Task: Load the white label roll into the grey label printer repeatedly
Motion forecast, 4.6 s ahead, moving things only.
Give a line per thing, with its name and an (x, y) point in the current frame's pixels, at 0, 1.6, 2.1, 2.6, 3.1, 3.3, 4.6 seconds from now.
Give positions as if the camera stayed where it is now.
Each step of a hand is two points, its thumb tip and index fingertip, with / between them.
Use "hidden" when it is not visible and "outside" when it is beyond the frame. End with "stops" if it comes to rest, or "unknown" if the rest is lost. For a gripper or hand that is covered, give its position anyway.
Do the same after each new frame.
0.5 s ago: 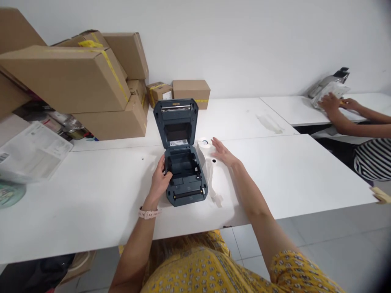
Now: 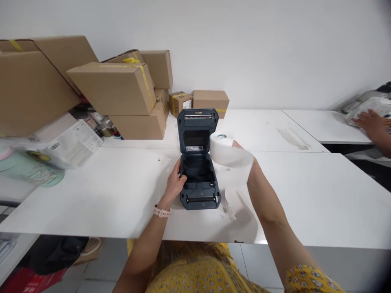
grey label printer: (198, 161) (198, 157) (196, 160) (198, 177) (199, 176) (198, 176) (198, 171)
large white label roll: (221, 147) (197, 169) stops
left hand: (185, 177)/(180, 158) (194, 189)/(180, 172) (198, 209)/(181, 185) unknown
right hand: (216, 156)/(209, 147) (199, 216)/(189, 198) (214, 113)/(201, 114) (213, 205)/(206, 191) (216, 204)/(205, 193) (216, 203)/(206, 193) (193, 210)/(192, 190)

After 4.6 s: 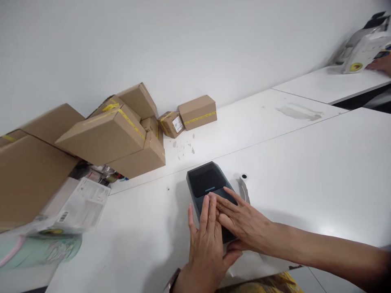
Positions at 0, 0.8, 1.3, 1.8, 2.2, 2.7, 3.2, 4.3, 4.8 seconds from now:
grey label printer: (211, 194) (215, 203) (207, 184) (204, 179) (204, 176) (205, 181) (206, 180) hidden hidden
large white label roll: (209, 190) (209, 190) (209, 190) (208, 189) (207, 188) (260, 164) (225, 159) (224, 164) (224, 164)
small white label roll: (244, 178) (244, 178) (244, 178) (244, 178) (244, 178) hidden hidden (245, 189) (218, 188)
left hand: (244, 250)/(222, 202) (194, 226)/(183, 203) (199, 188)/(186, 178) (198, 191)/(190, 183) stops
right hand: (223, 244)/(212, 220) (239, 223)/(230, 187) (191, 126)/(190, 117) (209, 196)/(201, 182) (211, 201)/(198, 185) (268, 179)/(237, 150) (225, 166)/(220, 150) (248, 198)/(236, 185) (227, 204)/(212, 191)

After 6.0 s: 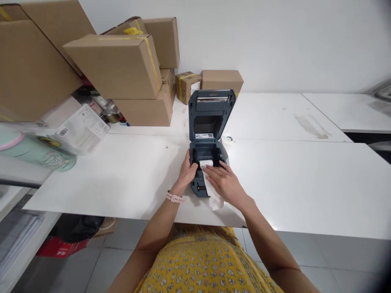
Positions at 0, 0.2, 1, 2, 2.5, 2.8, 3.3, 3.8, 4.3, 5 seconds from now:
grey label printer: (208, 143) (208, 143) (207, 143) (207, 144) (210, 148) (215, 158) (211, 169) stops
left hand: (197, 165)/(193, 146) (197, 164)/(193, 147) (203, 159)/(194, 145) (209, 176)/(192, 159) (210, 183)/(188, 165) (212, 190)/(189, 167) (217, 204)/(185, 172) (207, 181)/(191, 161) (208, 204)/(211, 216) (223, 205)/(221, 216)
right hand: (208, 176)/(203, 170) (207, 185)/(203, 173) (208, 189)/(203, 183) (217, 198)/(209, 191) (213, 90)/(212, 82) (232, 115)/(220, 119) (221, 191)/(213, 178) (232, 182)/(216, 181) (232, 181)/(216, 180) (215, 178)/(213, 178)

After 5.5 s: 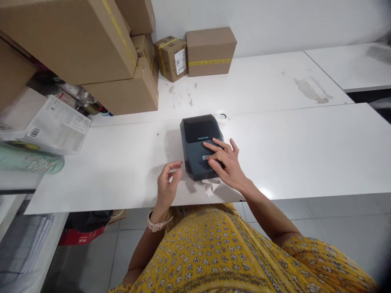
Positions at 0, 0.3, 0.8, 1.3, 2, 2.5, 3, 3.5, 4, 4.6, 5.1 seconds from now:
grey label printer: (202, 146) (206, 145) (201, 126) (200, 124) (200, 125) (201, 125) (201, 125) (200, 121) (200, 121) (200, 122) (201, 124)
large white label roll: (222, 119) (222, 119) (222, 119) (222, 119) (222, 119) (222, 119) (230, 117) (199, 140) stops
small white label roll: (202, 149) (202, 149) (202, 149) (201, 148) (249, 135) (232, 143) stops
left hand: (180, 169)/(181, 165) (190, 170)/(188, 151) (195, 147)/(184, 132) (192, 149)/(181, 130) (191, 146)/(182, 130) (189, 147)/(183, 131) (191, 146)/(181, 130) (188, 148)/(176, 132) (188, 146)/(179, 132) (194, 152)/(182, 138) (205, 175)/(183, 153)
right hand: (209, 161)/(207, 163) (231, 164)/(228, 139) (214, 69)/(222, 36) (201, 143)/(197, 147) (246, 144)/(241, 127) (238, 138)/(236, 121) (231, 113)/(218, 114) (199, 153)/(191, 139) (196, 167)/(189, 149) (199, 189)/(193, 165) (231, 49)/(217, 29)

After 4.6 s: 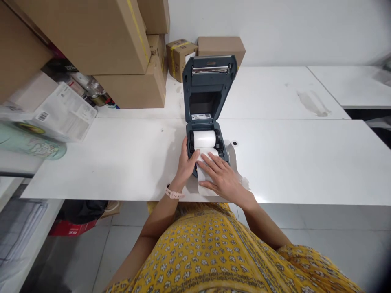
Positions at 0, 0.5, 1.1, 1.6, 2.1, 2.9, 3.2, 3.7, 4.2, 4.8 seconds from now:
grey label printer: (206, 120) (207, 123) (207, 145) (208, 144) (210, 145) (207, 145) (207, 146) (214, 138) (207, 122) (207, 123)
left hand: (199, 149)/(187, 135) (208, 171)/(187, 150) (200, 172)/(184, 152) (202, 160)/(187, 144) (213, 189)/(203, 200) (184, 173)/(185, 177) (203, 176)/(186, 152) (181, 152)/(186, 133) (196, 146)/(188, 130) (192, 149)/(186, 126)
right hand: (200, 185)/(197, 160) (248, 53)/(235, 35) (223, 168)/(216, 152) (226, 165)/(215, 156) (227, 164)/(213, 157) (208, 165)/(209, 158) (214, 165)/(210, 157) (242, 149)/(241, 114) (223, 57)/(237, 28) (198, 149)/(193, 133)

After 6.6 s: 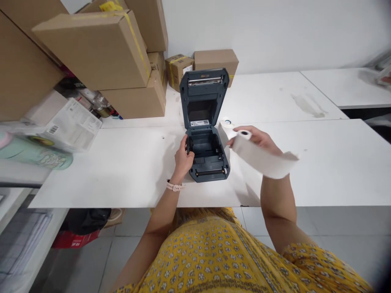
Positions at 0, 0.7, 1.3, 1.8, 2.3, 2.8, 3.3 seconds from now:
small white label roll: (243, 137) (203, 152) stops
right hand: (241, 143)/(230, 129) (206, 152)/(194, 151) (198, 153)/(202, 155) (199, 163)/(200, 157) (201, 173)/(195, 163) (198, 180)/(194, 172) (197, 180)/(195, 172)

